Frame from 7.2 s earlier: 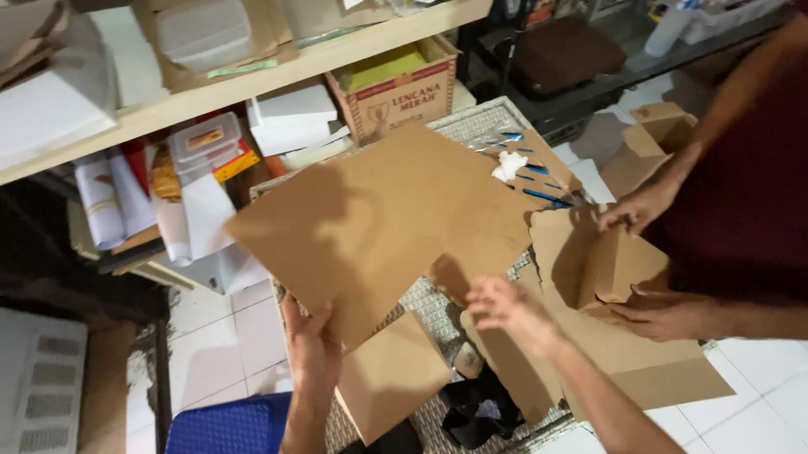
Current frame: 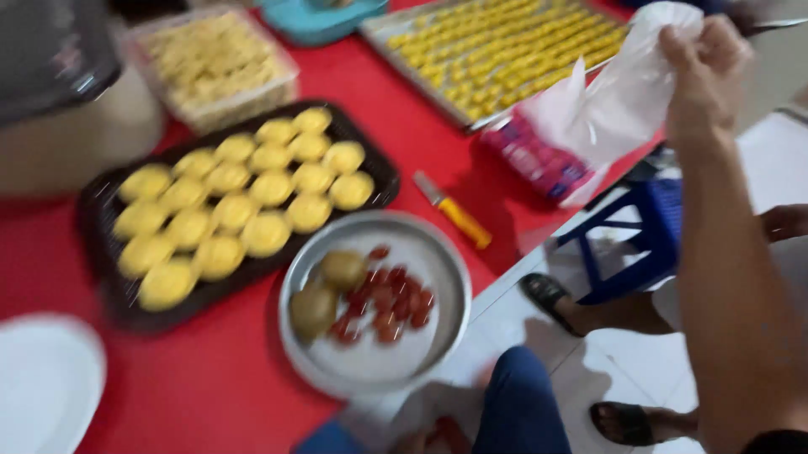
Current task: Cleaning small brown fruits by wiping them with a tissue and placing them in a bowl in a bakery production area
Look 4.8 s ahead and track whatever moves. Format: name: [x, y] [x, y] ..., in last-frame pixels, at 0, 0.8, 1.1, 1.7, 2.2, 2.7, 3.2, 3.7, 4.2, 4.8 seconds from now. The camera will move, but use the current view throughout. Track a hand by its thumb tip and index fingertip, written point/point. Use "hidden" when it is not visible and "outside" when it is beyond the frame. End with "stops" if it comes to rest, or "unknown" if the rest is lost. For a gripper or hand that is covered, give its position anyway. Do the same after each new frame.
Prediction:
white paper tissue: [638, 82] outside outside [560, 327] [526, 300] [474, 305] [480, 291] [389, 348] [314, 349] [337, 319]
folded white paper tissue: hidden outside outside [218, 433] [206, 438] stops
left hand: [448, 453]/[439, 422] outside outside [291, 434]/[275, 389] [352, 341]/[360, 338] [371, 355]/[375, 320] [375, 341]/[368, 322] [317, 338]/[309, 291] [304, 330]/[327, 293] [309, 315]/[328, 305]
right hand: [668, 31]/[687, 49] outside outside/[497, 452] [592, 313]/[603, 299] [538, 302]/[567, 278] [487, 298]/[494, 263] [493, 296]/[487, 268] [403, 279]/[382, 305] [315, 383]/[296, 303] [333, 331]/[336, 327]

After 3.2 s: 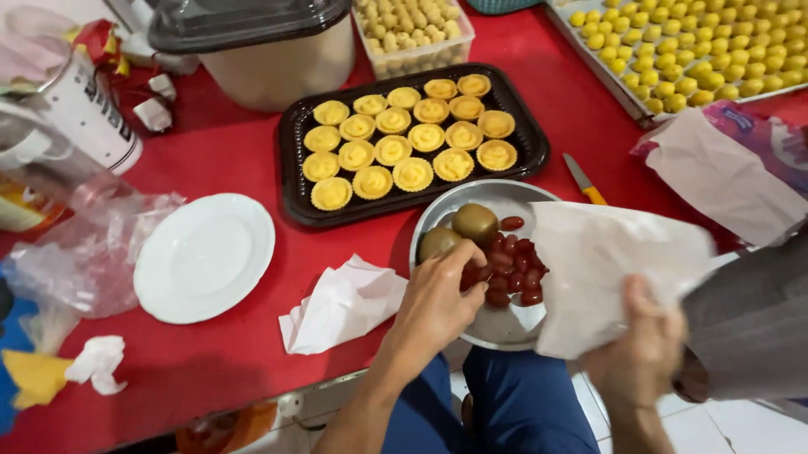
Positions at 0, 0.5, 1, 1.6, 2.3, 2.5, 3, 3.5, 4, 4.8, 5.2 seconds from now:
white paper tissue: [612, 271] [502, 294] [438, 268] [462, 253] [482, 265] [493, 254] [470, 255] [441, 281] [565, 224] [583, 246] [565, 257]
small reddish-brown oval fruit: hidden hidden hidden hidden [432, 285] [437, 284] [433, 289] hidden hidden [199, 256] [199, 256]
small reddish-brown oval fruit: hidden hidden hidden hidden [449, 272] [455, 270] [455, 283] hidden hidden [220, 262] [220, 262]
left hand: [486, 287]/[486, 267] [448, 256]/[443, 222] [432, 252]/[454, 232] [438, 242]/[455, 240] [432, 237]/[451, 243] [435, 247]/[449, 260] [425, 242]/[451, 264] [426, 244]/[449, 246] [287, 243]/[300, 213] [444, 291]/[455, 267] [463, 300]/[492, 293]
right hand: [629, 277]/[626, 252] [534, 235]/[507, 252] [444, 284]/[439, 221] [456, 260]/[460, 259] [505, 231]/[505, 219] [525, 228]/[522, 202] [480, 257]/[475, 257] [470, 275]/[447, 262] [580, 215]/[576, 224] [604, 241]/[614, 227] [593, 249]/[591, 240]

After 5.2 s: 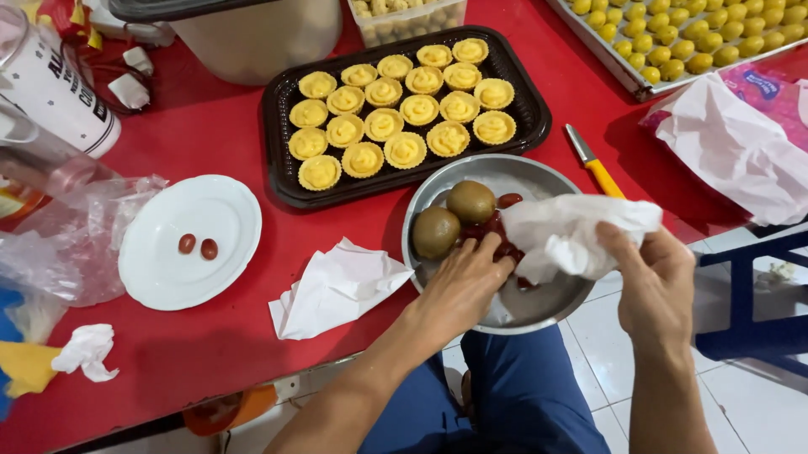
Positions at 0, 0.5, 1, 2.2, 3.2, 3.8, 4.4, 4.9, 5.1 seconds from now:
white paper tissue: [574, 235] [579, 237] [529, 252] [465, 251] [466, 245] [456, 252] [503, 222] [474, 224] [548, 191]
small reddish-brown oval fruit: hidden hidden hidden hidden hidden hidden [446, 280] [421, 286] [412, 289]
small reddish-brown oval fruit: hidden hidden hidden hidden hidden hidden [469, 278] [444, 285] [434, 288]
left hand: [466, 280]/[496, 273] [485, 284]/[489, 279] [534, 279]/[524, 219] [464, 234]/[469, 224] [439, 225]/[457, 226] [433, 241]/[462, 236] [436, 231]/[451, 257] [447, 237]/[466, 234] [427, 259]/[432, 243]
right hand: [604, 227]/[603, 216] [617, 218]/[604, 218] [556, 230]/[530, 228] [472, 254]/[481, 238] [479, 262]/[476, 248] [475, 276]/[470, 257] [542, 232]/[549, 209] [501, 251]/[493, 230] [578, 209]/[591, 190]

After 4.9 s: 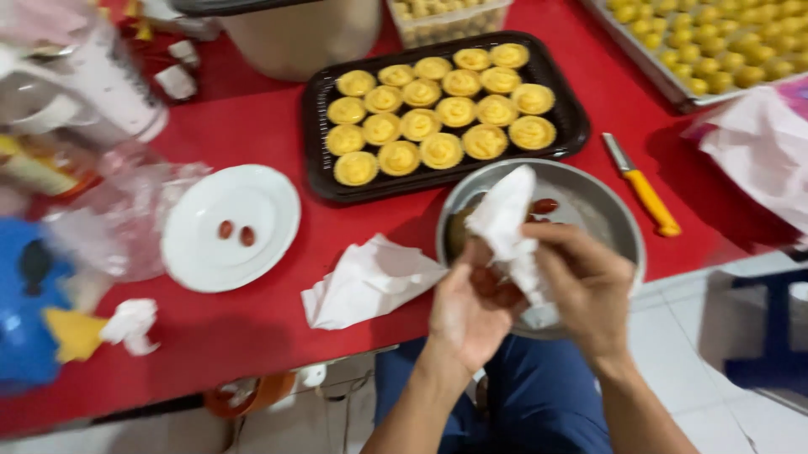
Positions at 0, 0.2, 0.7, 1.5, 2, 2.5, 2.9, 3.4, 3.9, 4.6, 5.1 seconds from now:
white paper tissue: [508, 227] [585, 198] [633, 221] [669, 237] [600, 244] [547, 257] [554, 259] [524, 262] [531, 254] [530, 249] [564, 243]
small reddish-brown oval fruit: [456, 284] [447, 286] [335, 273] [196, 257] stops
small reddish-brown oval fruit: [476, 286] [466, 288] [361, 271] [228, 249] stops
small dark red oval fruit: hidden hidden hidden hidden hidden hidden hidden hidden [527, 268] [519, 266] [397, 253]
left hand: [478, 239]/[497, 237] [458, 259]/[464, 243] [238, 237]/[219, 235] [480, 263]/[503, 254] [520, 271]/[530, 252] [545, 279]/[544, 247] [538, 285]/[548, 260] [529, 281]/[533, 259] [510, 269]/[501, 264] [526, 277]/[521, 253] [287, 230]/[273, 219]
right hand: [533, 256]/[527, 234] [616, 219]/[630, 200] [664, 228]/[676, 210] [703, 243]/[709, 230] [624, 262]/[626, 239] [559, 261]/[562, 244] [564, 260]/[567, 250] [538, 270]/[552, 243] [545, 269]/[546, 258] [541, 269]/[543, 258] [602, 261]/[590, 228]

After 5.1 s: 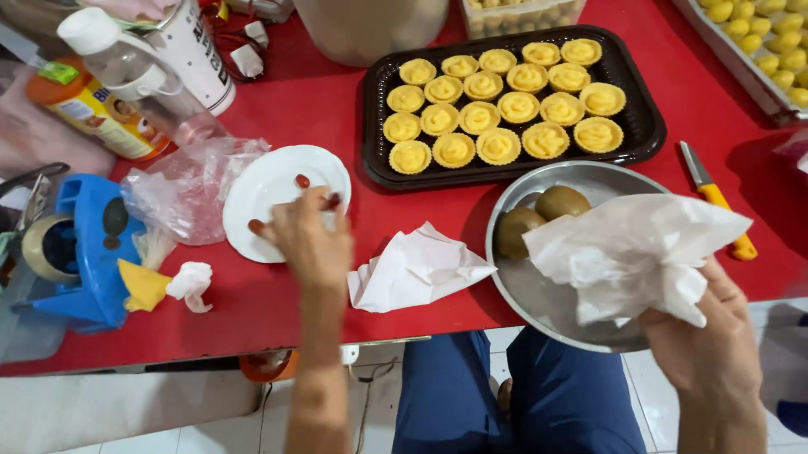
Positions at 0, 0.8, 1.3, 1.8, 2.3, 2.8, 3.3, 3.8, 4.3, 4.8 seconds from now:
white paper tissue: [634, 252] [711, 266] [619, 260] [594, 253] [602, 263] [589, 255] [592, 268] [585, 265] [660, 266] [718, 255]
small dark red oval fruit: [463, 243] [323, 215] stops
small dark red oval fruit: hidden hidden hidden hidden [618, 266] [607, 263] [593, 276] [570, 262] [303, 194] [309, 189]
left hand: [346, 210]/[335, 197] [547, 252]/[555, 253] [621, 277]/[633, 249] [580, 283]/[596, 259] [593, 285]/[602, 258] [565, 296]/[569, 241] [590, 286]/[596, 262] [567, 276]/[566, 247] [302, 204]/[307, 184] [556, 276]/[593, 256]
right hand: [678, 276]/[666, 239] [748, 277]/[753, 249] [635, 268]/[642, 241] [607, 272]/[615, 255] [632, 270]/[617, 247] [624, 270]/[620, 252] [610, 281]/[611, 263] [594, 283]/[602, 266] [694, 269]/[701, 248] [756, 257]/[765, 241]

